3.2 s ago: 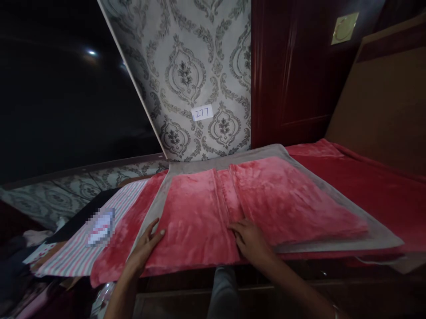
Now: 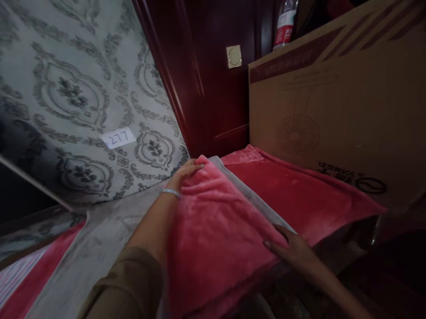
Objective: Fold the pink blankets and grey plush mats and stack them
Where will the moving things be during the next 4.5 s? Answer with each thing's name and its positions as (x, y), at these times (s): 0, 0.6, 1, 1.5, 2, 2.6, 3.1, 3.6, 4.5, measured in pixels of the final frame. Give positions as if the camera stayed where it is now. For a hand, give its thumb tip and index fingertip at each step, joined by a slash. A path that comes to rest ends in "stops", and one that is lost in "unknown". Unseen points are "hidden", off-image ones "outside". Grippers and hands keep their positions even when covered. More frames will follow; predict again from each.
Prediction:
pink plush blanket: (216, 235) (166, 254) (110, 206) (171, 267) (154, 288) stops
left hand: (207, 165)/(203, 167) outside/(3, 190) outside outside (109, 282)/(110, 250) (156, 268)/(149, 245) (151, 266)/(145, 243) (150, 268)/(145, 245) (147, 230)/(145, 222)
right hand: (264, 238)/(263, 228) (257, 199)/(256, 158) (197, 170)/(189, 144) (249, 286)/(234, 276) (172, 257)/(171, 223) (181, 247)/(181, 226) (181, 242)/(185, 219) (193, 228)/(197, 210) (193, 205)/(198, 204)

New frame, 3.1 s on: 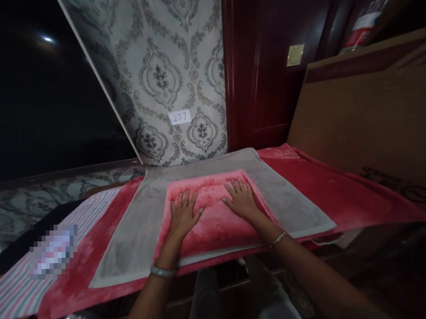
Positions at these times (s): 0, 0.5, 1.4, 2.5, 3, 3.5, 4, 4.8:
left hand: (200, 209)/(195, 194) (200, 208)/(195, 195) (195, 186)/(191, 181) (200, 225)/(196, 208) (194, 233)/(191, 216) (224, 247)/(219, 220) (230, 255)/(225, 226) (202, 223)/(195, 206)
right hand: (224, 198)/(226, 185) (234, 191)/(236, 181) (232, 177)/(233, 179) (232, 217)/(231, 202) (253, 221)/(250, 205) (236, 235)/(228, 217) (236, 241)/(227, 224) (214, 220)/(211, 203)

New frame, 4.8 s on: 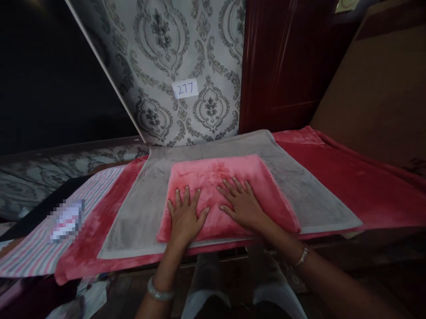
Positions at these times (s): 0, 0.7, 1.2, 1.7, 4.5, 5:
pink plush blanket: (223, 197) (223, 197) (223, 197) (223, 197) (217, 210) (224, 218)
left hand: (206, 206)/(199, 189) (206, 205)/(198, 188) (192, 178)/(190, 171) (200, 171)/(195, 165) (170, 219)/(169, 199) (170, 220)/(168, 199)
right hand: (219, 204)/(217, 187) (241, 190)/(244, 176) (239, 162)/(239, 155) (235, 164)/(234, 163) unknown

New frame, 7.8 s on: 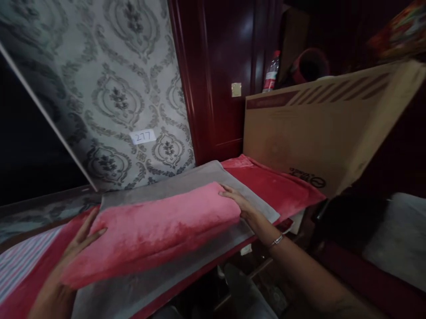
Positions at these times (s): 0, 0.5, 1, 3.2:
pink plush blanket: (163, 230) (252, 161) hidden (284, 210)
left hand: (108, 218)/(99, 204) (211, 131)/(203, 113) (229, 206)/(230, 197) (198, 208)/(188, 192)
right hand: (219, 195)/(214, 184) (299, 171)/(312, 158) unknown

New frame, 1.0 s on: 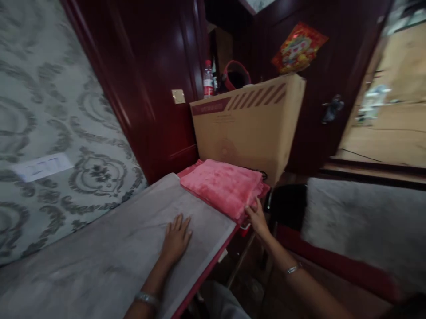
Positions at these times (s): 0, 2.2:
left hand: (188, 231)/(189, 218) (114, 286)/(105, 256)

